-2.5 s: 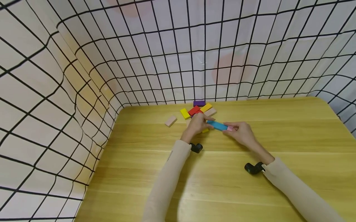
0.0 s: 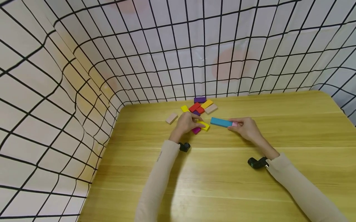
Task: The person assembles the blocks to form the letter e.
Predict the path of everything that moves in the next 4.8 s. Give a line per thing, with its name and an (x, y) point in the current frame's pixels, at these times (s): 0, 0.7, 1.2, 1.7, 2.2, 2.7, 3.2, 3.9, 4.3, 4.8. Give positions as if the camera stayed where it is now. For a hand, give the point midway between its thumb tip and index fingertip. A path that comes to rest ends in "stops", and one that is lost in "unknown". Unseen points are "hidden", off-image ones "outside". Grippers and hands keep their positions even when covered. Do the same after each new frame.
long blue block: (221, 123) (222, 123) (223, 124) (221, 139) (217, 152) (217, 148) stops
yellow block: (204, 126) (203, 125) (200, 121) (195, 141) (195, 152) (198, 147) stops
left hand: (206, 124) (205, 125) (202, 121) (198, 140) (198, 152) (201, 147) (202, 145) (199, 139) (194, 130) (196, 127)
right hand: (231, 124) (231, 124) (232, 124) (231, 138) (226, 151) (225, 148) (226, 146) (228, 141) (232, 139) (234, 138)

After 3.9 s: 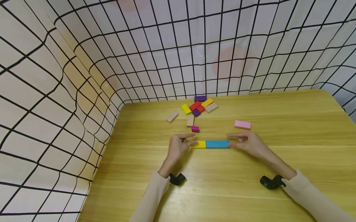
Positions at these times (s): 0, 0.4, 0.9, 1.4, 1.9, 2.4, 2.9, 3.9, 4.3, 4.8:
small magenta block: (195, 129) (195, 129) (196, 129) (196, 129) (197, 129) (197, 129) (194, 132) (194, 132) (193, 132) (184, 140)
pink block: (243, 125) (243, 125) (243, 125) (243, 125) (243, 125) (242, 123) (241, 124) (235, 126) stops
left hand: (199, 138) (194, 129) (196, 126) (195, 130) (199, 128) (199, 129) (197, 131) (198, 132) (196, 132) (188, 140)
right hand: (229, 140) (232, 137) (234, 136) (235, 136) (236, 136) (246, 125) (246, 125) (240, 129) stops

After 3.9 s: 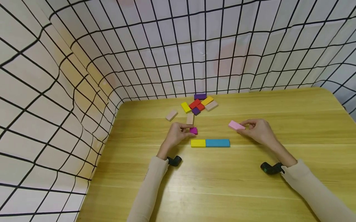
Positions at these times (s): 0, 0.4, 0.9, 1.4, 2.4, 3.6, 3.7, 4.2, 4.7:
small magenta block: (194, 131) (192, 131) (184, 139) (186, 142) (187, 142) hidden hidden (184, 140) (184, 140)
pink block: (236, 126) (236, 126) (236, 126) (236, 126) (230, 131) stops
left hand: (197, 131) (196, 131) (188, 139) (190, 143) (191, 143) (198, 141) (202, 141) (214, 143) (214, 142)
right hand: (240, 127) (240, 127) (240, 127) (240, 127) (234, 133) stops

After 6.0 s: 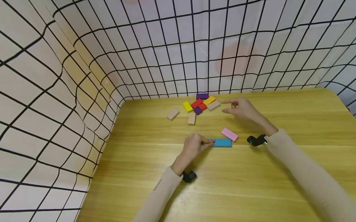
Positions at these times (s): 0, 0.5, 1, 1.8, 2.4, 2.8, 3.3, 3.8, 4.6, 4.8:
plain wooden block: (214, 105) (213, 106) (214, 107) (217, 119) (216, 125) stops
right hand: (224, 107) (216, 107) (218, 107) (222, 121) (222, 127) (223, 127) (223, 127) (219, 123) (195, 116) (194, 118)

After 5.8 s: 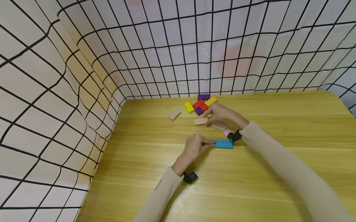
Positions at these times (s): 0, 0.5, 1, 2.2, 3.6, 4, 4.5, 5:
plain wooden block: (175, 115) (175, 115) (175, 115) (175, 115) (175, 115) (175, 115) (181, 118) (188, 124)
left hand: (217, 143) (217, 143) (217, 143) (217, 143) (212, 135) (178, 113) (181, 118) (189, 125)
right hand: (206, 121) (208, 121) (209, 121) (231, 143) stops

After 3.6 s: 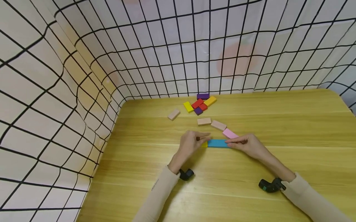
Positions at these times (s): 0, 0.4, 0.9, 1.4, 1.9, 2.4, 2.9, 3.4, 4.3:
plain wooden block: (174, 114) (174, 114) (180, 117) (187, 123) (189, 124) (190, 125) stops
left hand: (211, 135) (177, 113) (180, 118) (188, 125) (190, 126) (190, 126) (190, 126) (191, 125) (191, 108)

